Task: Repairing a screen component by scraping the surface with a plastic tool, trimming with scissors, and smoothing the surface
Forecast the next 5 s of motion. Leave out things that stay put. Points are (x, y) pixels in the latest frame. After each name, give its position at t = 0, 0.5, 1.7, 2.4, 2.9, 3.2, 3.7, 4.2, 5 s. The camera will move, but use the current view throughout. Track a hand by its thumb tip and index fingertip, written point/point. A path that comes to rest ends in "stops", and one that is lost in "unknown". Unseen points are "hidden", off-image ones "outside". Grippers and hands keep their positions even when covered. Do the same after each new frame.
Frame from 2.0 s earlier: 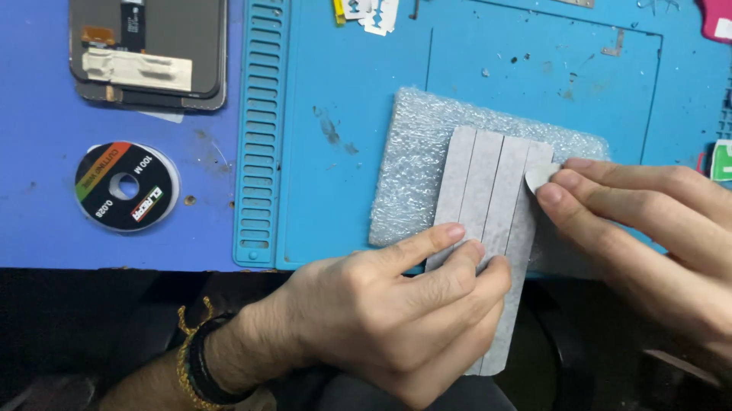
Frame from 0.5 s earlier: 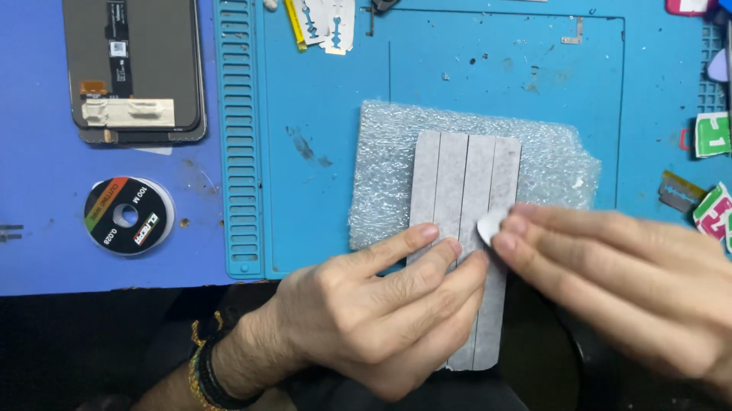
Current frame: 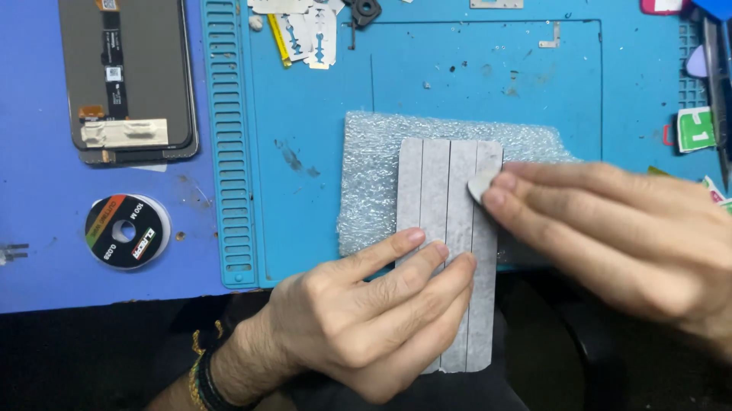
small white plastic pick: (487, 209) (498, 193) (501, 152) (479, 213) (467, 188) (477, 185) (478, 165) (472, 251) (457, 230)
gray striped screen panel: (446, 256) (447, 254) (446, 260) (446, 260) (445, 266) (444, 264) (452, 268) (454, 276) (448, 271)
left hand: (441, 317)/(460, 292) (446, 320)/(461, 293) (445, 318)/(458, 298) (443, 324)/(457, 299) (442, 318)/(454, 302) (442, 319)/(452, 302) (454, 324)/(464, 303) (458, 325)/(462, 312) (446, 331)/(434, 330)

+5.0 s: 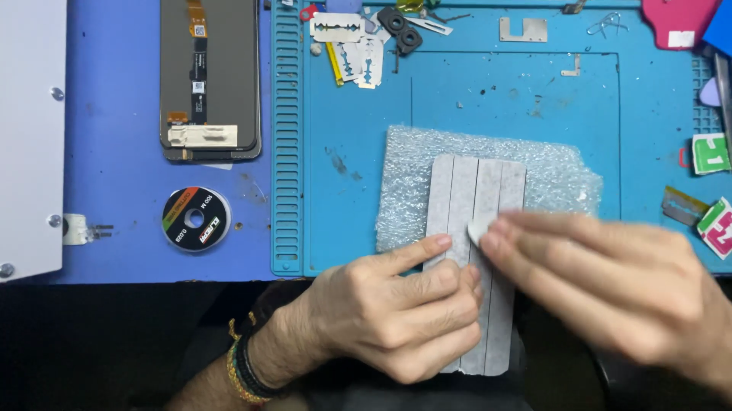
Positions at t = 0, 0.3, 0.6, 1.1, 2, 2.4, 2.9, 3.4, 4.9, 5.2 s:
small white plastic pick: (479, 228) (478, 212) (469, 217) (476, 171) (475, 207) (484, 155) (462, 171) (461, 167) (476, 242) (482, 204)
gray striped screen panel: (470, 265) (470, 263) (466, 264) (466, 264) (467, 262) (467, 262) (465, 262) (468, 260) (488, 282) (488, 285)
left hand: (468, 313)/(455, 319) (468, 310)/(454, 317) (464, 308)/(449, 321) (466, 300)/(448, 319) (466, 300)/(450, 317) (470, 294)/(450, 317) (462, 309)/(444, 325) (465, 313)/(445, 328) (482, 310)/(457, 329) (489, 313)/(472, 328)
right hand: (533, 290)/(493, 244) (532, 265)/(492, 227) (527, 270)/(484, 230) (527, 234)/(487, 199) (533, 248)/(486, 211) (535, 227)/(492, 186) (506, 232)/(471, 197) (503, 226)/(469, 192) (516, 275)/(484, 233) (526, 265)/(489, 226)

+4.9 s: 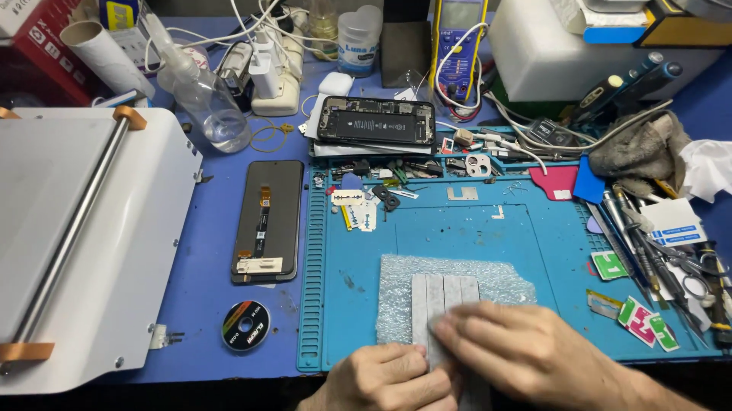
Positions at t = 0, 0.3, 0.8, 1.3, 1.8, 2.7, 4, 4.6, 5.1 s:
small white plastic pick: (436, 323) (436, 297) (439, 315) (432, 333) (429, 328) (426, 312) (411, 295) (411, 280) (413, 286)
gray striped screen panel: (447, 352) (446, 352) (451, 350) (448, 346) (437, 339) (425, 339) stops
left hand: (443, 370)/(432, 394) (446, 370)/(441, 389) (450, 369)/(446, 384) (445, 371)/(435, 394) (433, 371)/(424, 395) (413, 370)/(408, 392) (405, 372)/(389, 403) stops
right hand: (463, 345)/(441, 317) (468, 337)/(443, 311) (467, 340)/(443, 317) (467, 357)/(441, 332) (467, 363)/(441, 332) (462, 366)/(433, 335) (445, 341)/(419, 315) (440, 321)/(420, 297) (449, 312)/(421, 289)

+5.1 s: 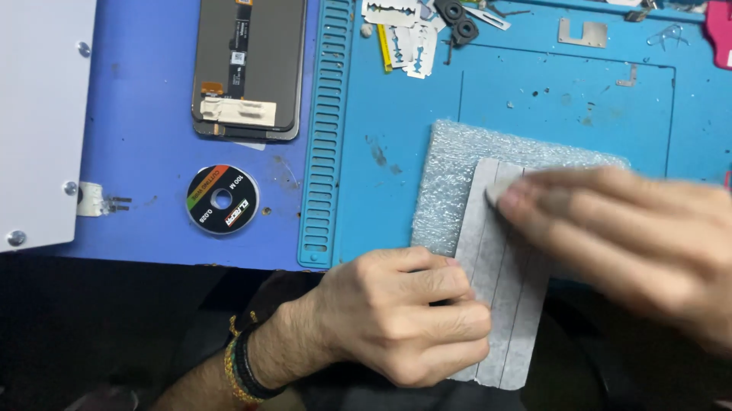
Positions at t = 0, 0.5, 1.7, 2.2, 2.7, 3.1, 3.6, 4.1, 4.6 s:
small white plastic pick: (496, 193) (493, 235) (512, 249) (479, 227) (486, 205) (469, 255) (473, 238) (482, 183) (482, 187)
right hand: (559, 246)/(506, 198) (555, 274)/(508, 235) (560, 345)/(501, 287) (526, 266)/(493, 231) (536, 259)/(496, 227) (528, 294)/(488, 253) (519, 282)/(485, 245) (525, 247)/(487, 215) (528, 234)/(488, 210)

